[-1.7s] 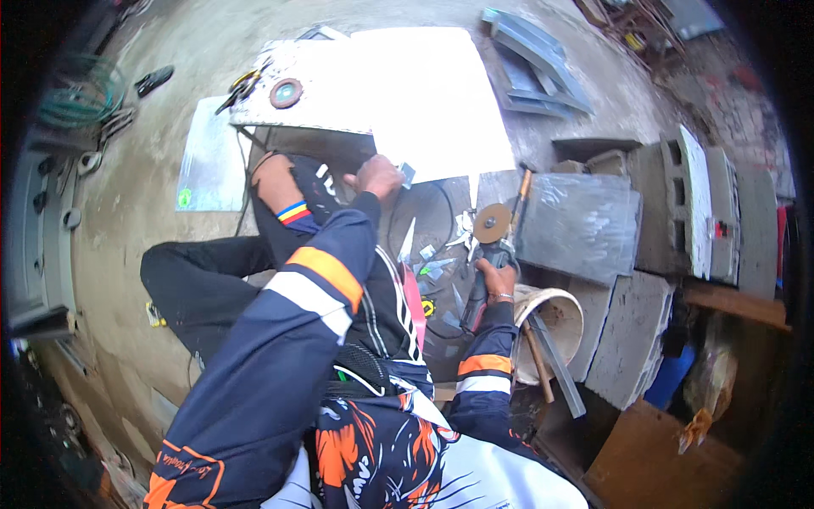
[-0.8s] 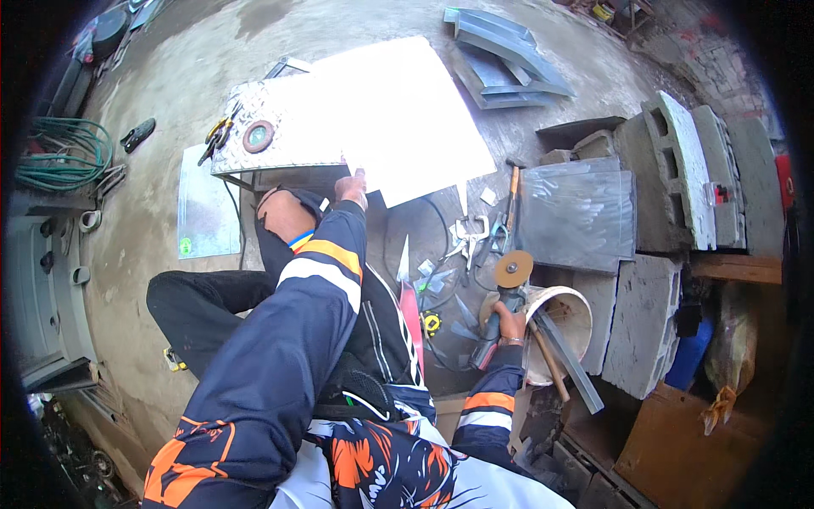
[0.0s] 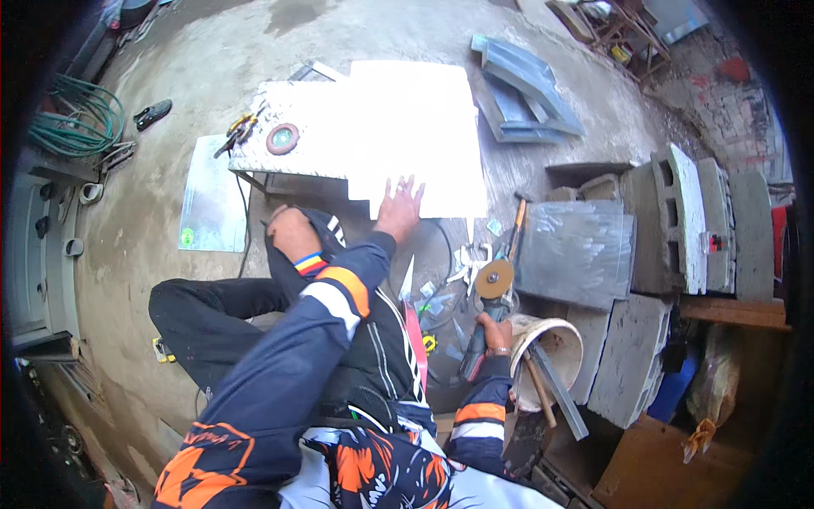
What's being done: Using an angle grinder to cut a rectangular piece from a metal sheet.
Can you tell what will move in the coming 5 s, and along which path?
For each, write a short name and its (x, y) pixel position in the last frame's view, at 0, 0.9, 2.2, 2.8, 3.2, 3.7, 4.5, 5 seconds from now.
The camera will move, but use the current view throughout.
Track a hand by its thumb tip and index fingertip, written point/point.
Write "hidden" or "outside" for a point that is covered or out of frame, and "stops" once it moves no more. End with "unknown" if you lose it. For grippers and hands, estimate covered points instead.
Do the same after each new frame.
angle grinder: (488, 318) (480, 289) (478, 275) (477, 273) (479, 269) (479, 272) (480, 270) (481, 266)
right hand: (481, 319)/(484, 323) (468, 296)/(487, 297) (462, 283)/(485, 285) (461, 281)/(487, 283) (462, 278)/(488, 280) (461, 281)/(488, 282) (462, 281)/(488, 282) (464, 276)/(490, 276)

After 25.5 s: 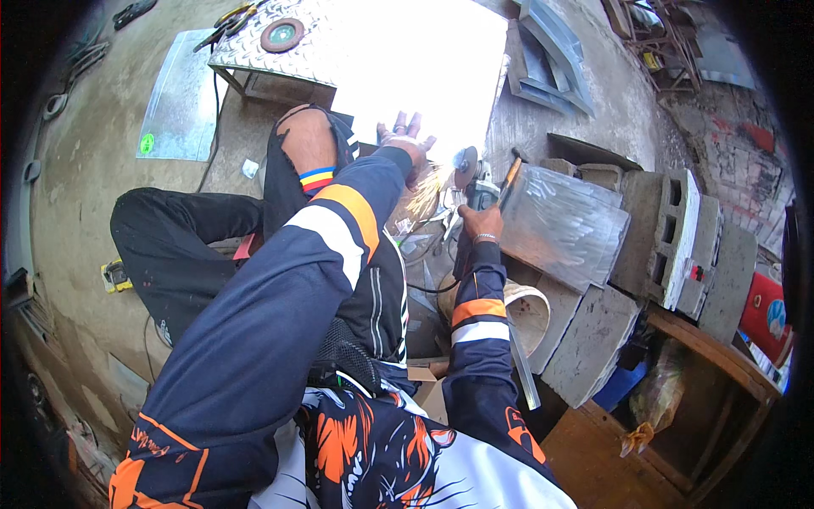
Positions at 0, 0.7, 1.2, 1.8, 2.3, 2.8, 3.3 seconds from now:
angle grinder: (480, 199) (486, 201) (482, 257) (469, 277) (465, 277) (460, 272) (462, 259)
large shiny metal sheet: (421, 75) (421, 75) (418, 70) (420, 76) (420, 75) (422, 74) (429, 92)
right hand: (464, 207)/(486, 213) (471, 205)/(494, 209) (474, 251)/(486, 248) (455, 269)/(467, 270) (456, 274)/(466, 274) (452, 271)/(471, 271) (456, 260)/(464, 261)

